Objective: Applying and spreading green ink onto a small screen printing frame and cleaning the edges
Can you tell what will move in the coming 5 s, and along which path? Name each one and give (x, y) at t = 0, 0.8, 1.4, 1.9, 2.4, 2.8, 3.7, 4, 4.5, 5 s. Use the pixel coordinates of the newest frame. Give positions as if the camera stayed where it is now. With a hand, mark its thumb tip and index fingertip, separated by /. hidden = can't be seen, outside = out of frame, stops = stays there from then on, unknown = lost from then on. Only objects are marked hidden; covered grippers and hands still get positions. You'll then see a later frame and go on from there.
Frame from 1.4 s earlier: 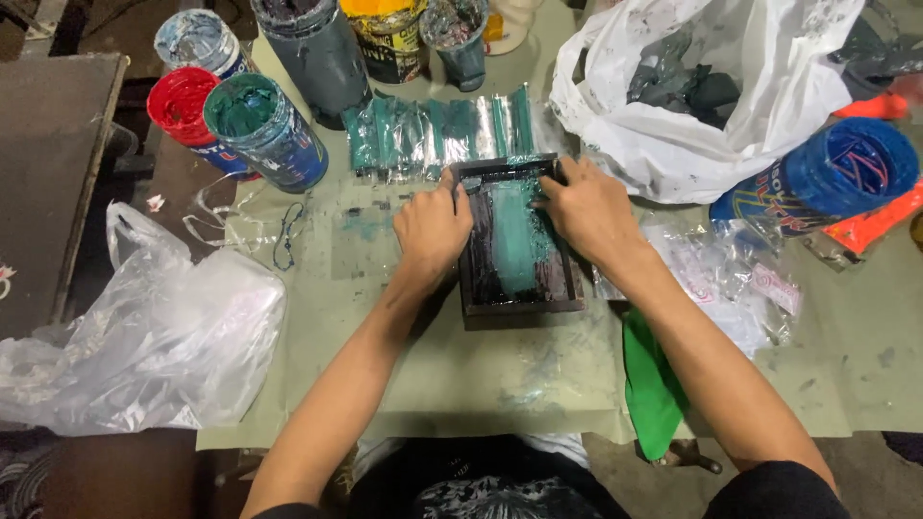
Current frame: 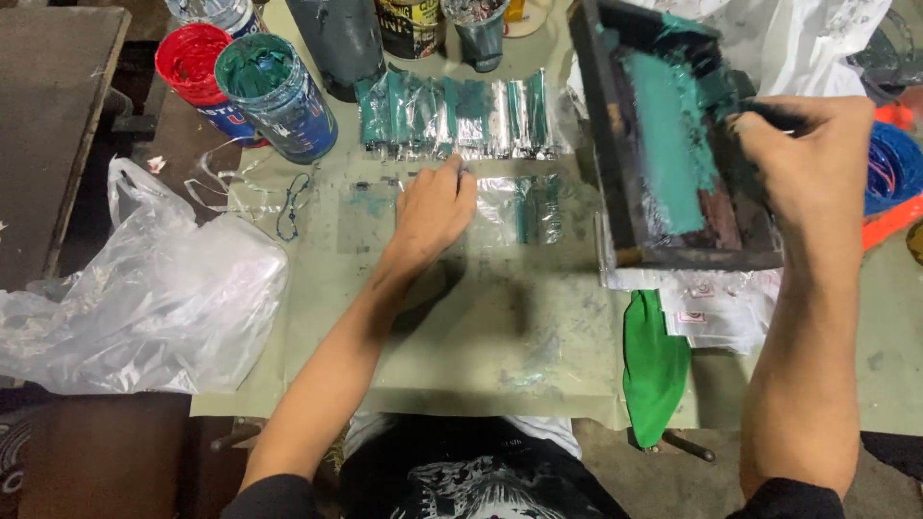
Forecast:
small wooden screen printing frame: (675, 137) (647, 114) (542, 155) (477, 203) (471, 203) (464, 195) (467, 190) (437, 126) (481, 220) (470, 222)
small ink-covered squeegee: (718, 91) (700, 59) (581, 83) (508, 151) (510, 151) (520, 120) (546, 102) (602, 88) (557, 108) (531, 122)
clear plastic strip with green stripes: (469, 211) (470, 216) (504, 209) (532, 204) stops
left hand: (463, 173)/(465, 173) (546, 262)/(552, 238) (412, 138)/(434, 124) (424, 171)/(408, 149) (420, 175)/(407, 146) (408, 158)/(395, 134) (407, 157)/(379, 204) (366, 90)/(368, 79) (422, 180)/(432, 178) (418, 196)/(406, 178)
right hand: (737, 121)/(744, 142) (723, 101)/(758, 130) (606, 136)/(603, 135) (550, 173)/(550, 160) (526, 183)/(519, 156) (511, 141)/(503, 115) (532, 96)/(535, 83) (601, 91)/(611, 78) (552, 104)/(549, 99) (517, 117)/(518, 107)

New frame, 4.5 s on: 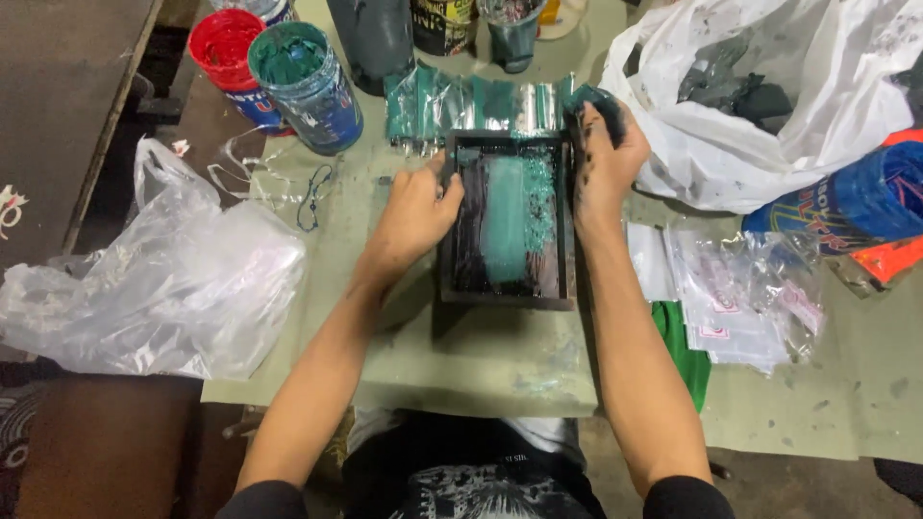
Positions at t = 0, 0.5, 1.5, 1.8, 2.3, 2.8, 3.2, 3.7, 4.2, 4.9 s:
small wooden screen printing frame: (509, 219) (497, 221) (492, 228) stops
small ink-covered squeegee: (596, 110) (566, 123) (547, 133) (520, 150) (513, 158) (483, 160) (485, 166) (488, 234) (483, 172) (506, 161)
left hand: (454, 175)/(462, 174) (448, 192)/(435, 173) (442, 190)/(428, 176) (447, 183)/(424, 178) (441, 179)/(427, 170) (438, 155)/(425, 157) (438, 168)/(428, 159) (438, 172)/(430, 166) (438, 172)/(429, 161) (440, 170)/(432, 174)
right hand: (590, 105)/(587, 100) (551, 117)/(553, 107) (535, 134)/(536, 121) (508, 153)/(505, 136) (518, 168)/(505, 156) (489, 184)/(477, 180) (490, 180)/(482, 185) (508, 241)/(499, 247) (489, 188)/(484, 190) (511, 173)/(504, 177)

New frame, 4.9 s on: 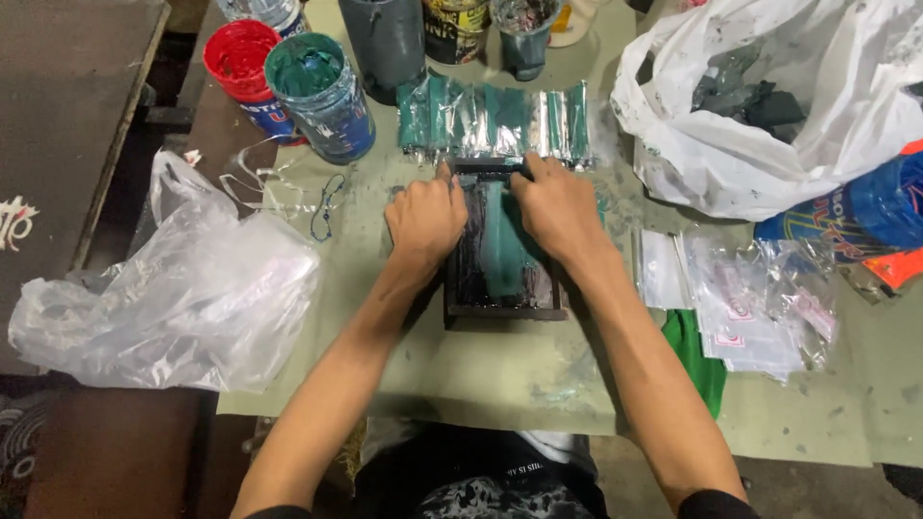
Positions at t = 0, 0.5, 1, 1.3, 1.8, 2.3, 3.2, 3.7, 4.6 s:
small wooden screen printing frame: (503, 241) (503, 241) (501, 240) (503, 243) (502, 242) (506, 243) (505, 242) (515, 235) (675, 159)
small ink-covered squeegee: (519, 173) (500, 205) (497, 236) (514, 210) (496, 227) (557, 188) (565, 185) (552, 185) (728, 107)
clear plastic strip with green stripes: (585, 224) (585, 224) (585, 224) (585, 224) (585, 224) hidden hidden hidden (501, 238)
left hand: (454, 183)/(444, 186) (457, 185)/(446, 188) (455, 184)/(444, 194) (454, 187)/(445, 186) (455, 186)/(446, 184) (457, 186)/(447, 187) (456, 182)/(445, 175) (447, 164)/(429, 159) (496, 202)/(493, 207)
right hand: (525, 185)/(517, 189) (505, 217)/(498, 226) (519, 252)/(508, 268) (522, 239)/(511, 249) (514, 249)/(497, 246) (549, 196)/(552, 182) (549, 189)/(556, 189) (551, 203)/(571, 226) (744, 141)/(745, 158)

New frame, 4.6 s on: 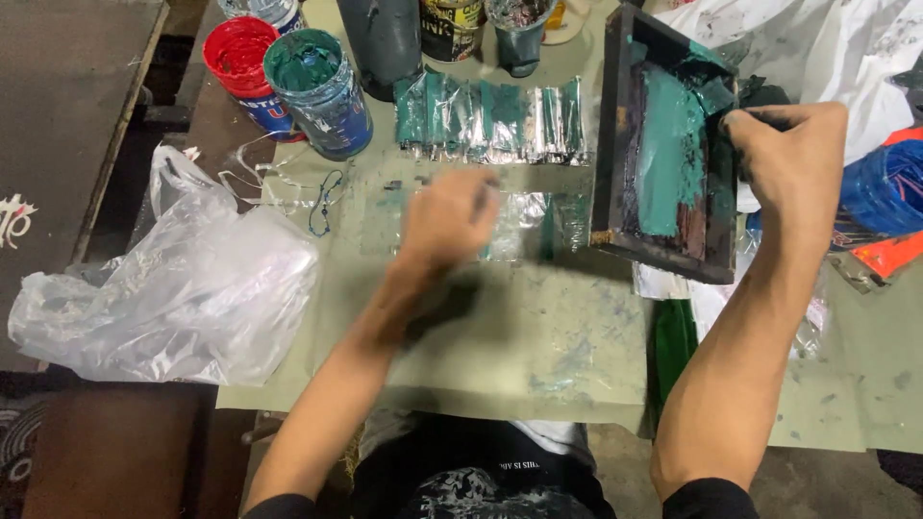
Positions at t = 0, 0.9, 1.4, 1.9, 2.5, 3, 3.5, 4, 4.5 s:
small wooden screen printing frame: (666, 147) (582, 131) (478, 192) (481, 198) (468, 191) (472, 198) (475, 205) (474, 206) (469, 225)
small ink-covered squeegee: (717, 95) (634, 76) (516, 138) (532, 137) (545, 123) (539, 141) (548, 134) (573, 123) (502, 147)
clear plastic strip with green stripes: (498, 226) (530, 233) (553, 238) stops
left hand: (493, 192)/(489, 197) (517, 212)/(516, 204) (423, 150)/(411, 127) (431, 155)/(420, 134) (411, 148)/(403, 141) (423, 156)/(414, 139) (427, 158)/(420, 145) (424, 160)/(416, 150) (429, 179)/(420, 175)
right hand: (733, 128)/(734, 144) (646, 109)/(677, 136) (535, 159)/(536, 166) (527, 153)/(531, 141) (521, 139)/(524, 129) (513, 163)/(521, 148) (520, 170)/(530, 154) (574, 120)/(571, 125) (490, 154)/(494, 138)

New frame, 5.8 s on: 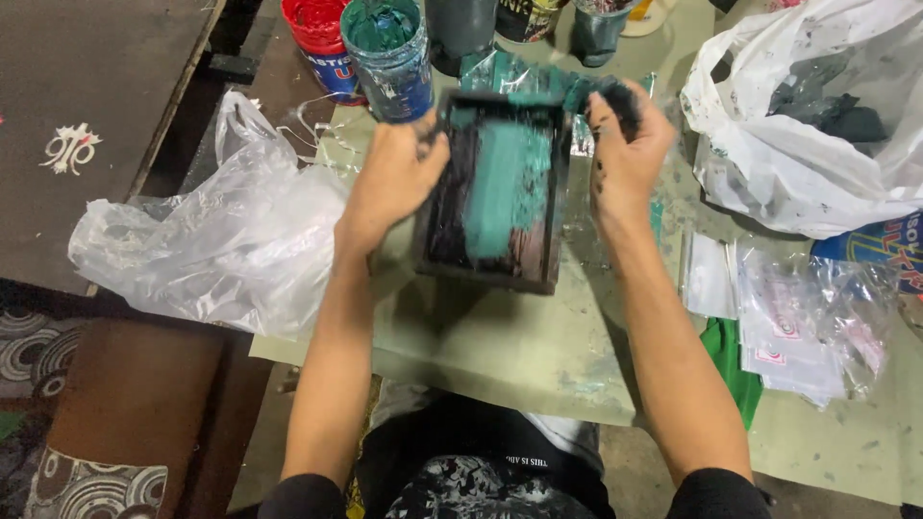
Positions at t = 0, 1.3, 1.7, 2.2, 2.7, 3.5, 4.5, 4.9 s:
small wooden screen printing frame: (493, 192) (486, 218) stops
small ink-covered squeegee: (606, 98) (545, 134) (510, 157) (499, 153) (491, 184) (488, 176) (477, 200) (502, 177)
left hand: (442, 137)/(441, 159) (446, 175)/(433, 169) (452, 169)/(433, 164) (445, 164)/(435, 161) stops
right hand: (592, 95)/(591, 94) (530, 142)/(529, 133) (515, 173)/(506, 160) (504, 169)/(499, 164) (493, 205)/(488, 200) (490, 201)/(487, 198) (492, 229)/(485, 233) (507, 210)/(496, 213)

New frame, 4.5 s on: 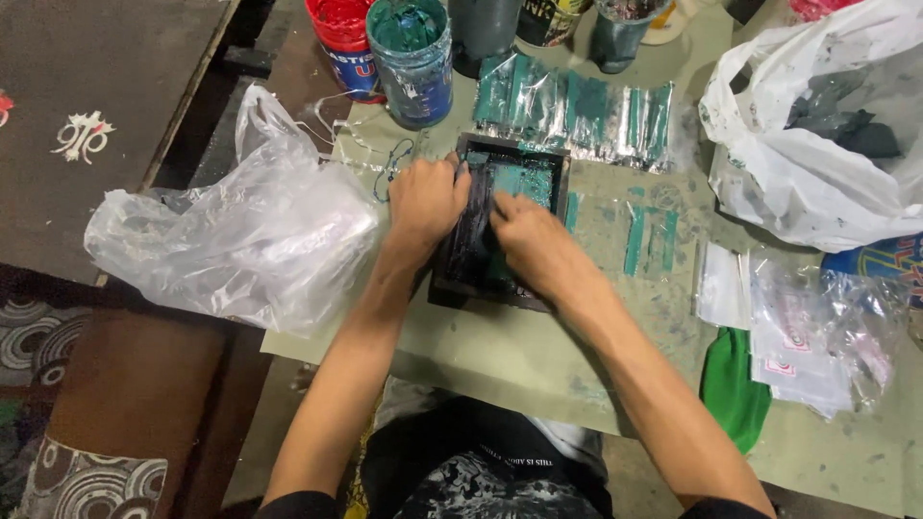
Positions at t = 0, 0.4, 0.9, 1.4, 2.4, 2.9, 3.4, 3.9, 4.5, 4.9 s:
small wooden screen printing frame: (500, 222) (499, 222) (500, 224) (501, 222) (503, 222) (503, 219) (508, 189) (500, 92) (495, 100) (501, 118)
small ink-covered squeegee: (496, 205) (522, 183) (507, 180) (544, 179) (540, 221) (540, 216) (545, 181) (551, 56) (538, 78) (542, 102)
clear plastic strip with green stripes: (606, 231) (606, 231) (606, 231) (606, 231) (606, 231) (606, 231) (606, 231) (634, 227) stops
left hand: (466, 170)/(453, 173) (464, 167)/(452, 171) (463, 167)/(452, 171) (462, 168)/(455, 167) (465, 162)/(454, 164) (464, 175)/(457, 182) (464, 145)/(459, 149) (420, 36)/(381, 56) (417, 60)/(387, 93) (426, 73)/(391, 113)
right hand: (510, 234)/(502, 237) (526, 216)/(514, 218) (510, 203)/(509, 208) (543, 208)/(532, 205) (602, 204)/(598, 174) (614, 222)/(617, 172) (614, 222)/(614, 184) (591, 204)/(590, 182) (547, 244)/(559, 221) (564, 234)/(585, 228)

